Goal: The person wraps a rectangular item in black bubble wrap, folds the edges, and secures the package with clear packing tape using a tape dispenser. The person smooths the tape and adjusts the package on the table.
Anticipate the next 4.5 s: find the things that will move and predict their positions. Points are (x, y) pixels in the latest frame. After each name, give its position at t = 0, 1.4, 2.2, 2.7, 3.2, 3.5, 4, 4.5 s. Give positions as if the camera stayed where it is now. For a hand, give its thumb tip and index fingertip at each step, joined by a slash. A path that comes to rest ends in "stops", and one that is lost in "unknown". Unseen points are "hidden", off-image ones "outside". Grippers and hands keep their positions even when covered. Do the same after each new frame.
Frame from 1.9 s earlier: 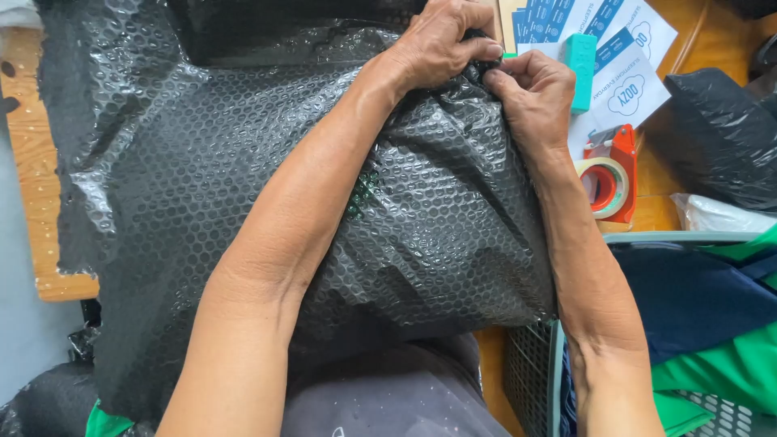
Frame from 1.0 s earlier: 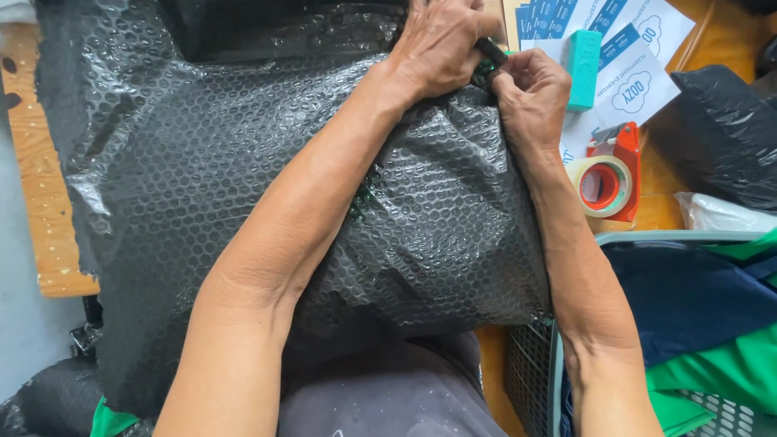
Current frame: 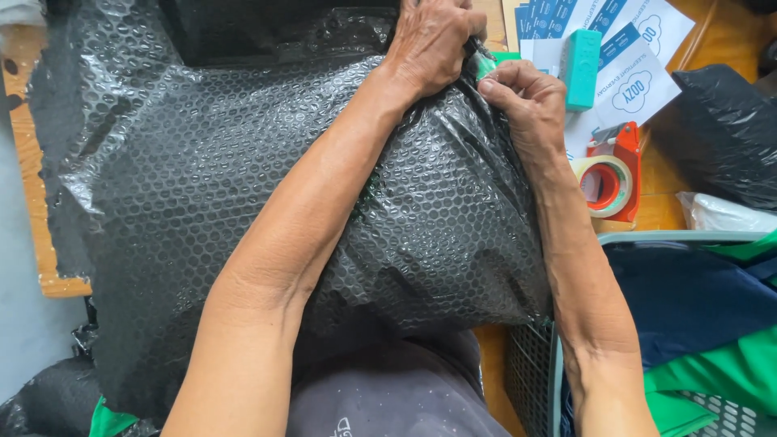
black bubble-wrapped package: (306, 194) (315, 193) (319, 193) (321, 195) (321, 198) (322, 195) (328, 193) (331, 189)
left hand: (452, 44)/(477, 38) (496, 32)/outside (496, 73)/(516, 56) (521, 40)/(506, 46) (505, 31)/(492, 29) (509, 43)/(526, 62) (537, 61)/(531, 61) (535, 57)/(529, 56)
right hand: (482, 85)/(492, 84) (539, 51)/(542, 50) (549, 44)/(547, 58) (558, 55)/(577, 38) (528, 94)/(594, 33) (530, 95)/(608, 46) (549, 92)/(609, 63) (546, 95)/(609, 72)

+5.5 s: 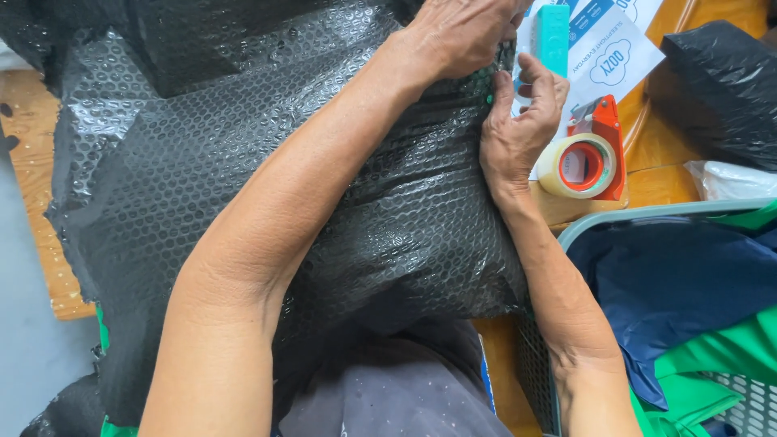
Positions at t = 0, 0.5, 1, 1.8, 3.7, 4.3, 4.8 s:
black bubble-wrapped package: (297, 197) (301, 196) (319, 198) (308, 211) (286, 86) (250, 285) (253, 225)
left hand: (498, 31)/(501, 25) (502, 33)/(500, 28) (173, 66)/(124, 88) (116, 126)/(109, 126) unknown
right hand: (505, 72)/(521, 59) (505, 66)/(501, 68) (481, 63)/(491, 71) (442, 31)/(462, 52) outside (588, 324)/(583, 331) (515, 235)/(511, 244)

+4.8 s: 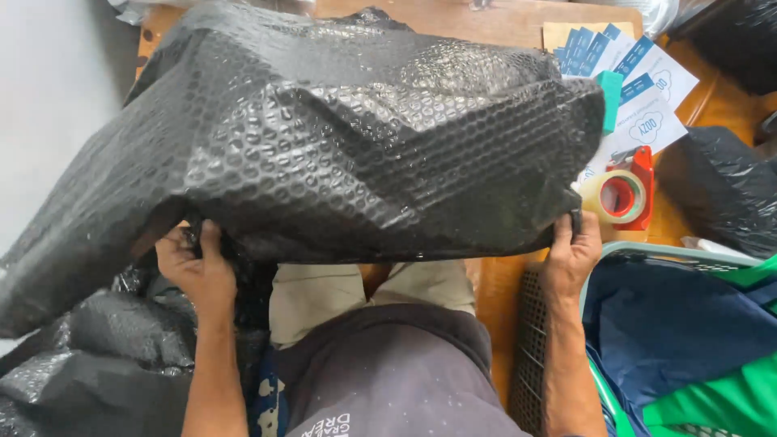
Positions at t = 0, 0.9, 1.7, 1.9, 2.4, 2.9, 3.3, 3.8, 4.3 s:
black bubble-wrapped package: (364, 152) (362, 163) (363, 147) (377, 126) (372, 133) (370, 131) (375, 138) (353, 140) (337, 146)
left hand: (209, 219)/(195, 255) (224, 245)/(215, 241) (205, 213)/(203, 216) (190, 156)/(171, 190) (204, 188)/(180, 174) (186, 194)/(175, 172) (177, 209)/(168, 186) (187, 195)/(174, 192) (181, 213)/(173, 189)
right hand: (566, 218)/(561, 226) (464, 38)/(479, 36) outside outside (549, 1)/(555, 1) (550, 3)/(555, 6) (549, 6)/(548, 8) unknown

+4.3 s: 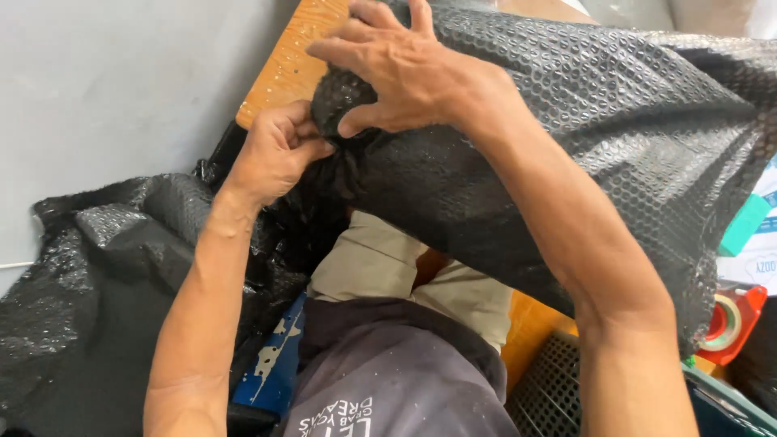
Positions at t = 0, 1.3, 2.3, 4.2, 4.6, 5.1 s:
left hand: (338, 147)/(343, 121) (373, 108)/(381, 58) (308, 54)/(322, 68) unknown
right hand: (343, 130)/(310, 47) (769, 95)/outside (763, 138)/(771, 144) (754, 139)/(749, 145) (740, 135)/(750, 150) (756, 116)/(756, 133)

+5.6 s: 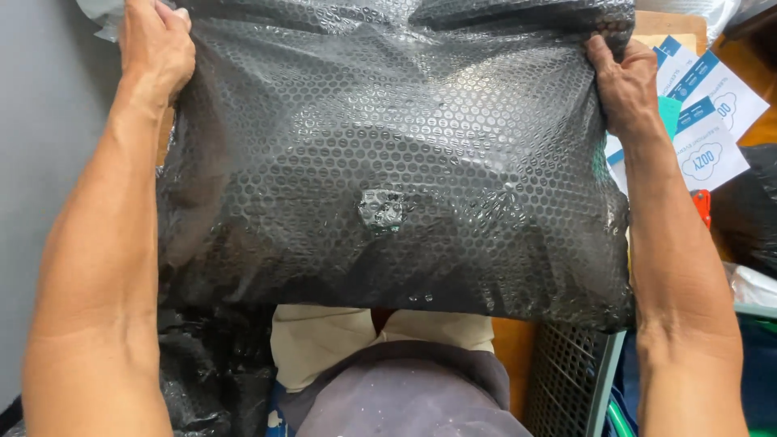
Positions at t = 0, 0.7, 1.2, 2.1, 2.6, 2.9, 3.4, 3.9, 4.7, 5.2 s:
black bubble-wrapped package: (395, 158) (392, 164) (379, 162) (385, 155) (387, 135) (387, 148) (387, 176) (390, 201) (408, 189) (403, 208)
left hand: (169, 11)/(169, 27) (192, 12)/(178, 35) (209, 17)/(207, 10) (239, 24)/(212, 20) (169, 13)/(157, 19) unknown
right hand: (590, 37)/(586, 54) (574, 45)/(583, 73) (576, 46)/(580, 72) (598, 2)/(577, 44) (637, 4)/(646, 22) unknown

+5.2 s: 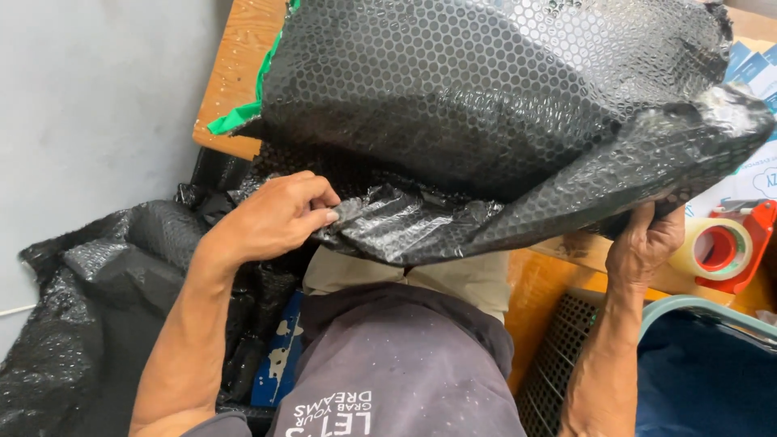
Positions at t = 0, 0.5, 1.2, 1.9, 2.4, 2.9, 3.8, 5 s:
black bubble-wrapped package: (486, 115) (490, 86) (496, 74) (484, 62) (493, 67) (493, 61) (480, 68) (480, 102)
left hand: (331, 210)/(332, 210) outside outside outside outside outside outside (485, 80)/(453, 36)
right hand: (650, 193)/(648, 181) (651, 203)/(642, 201) (637, 195)/(635, 185) (718, 67)/(710, 97) outside (461, 77)/(495, 3) (459, 81)/(490, 15) (509, 97)/(553, 35)

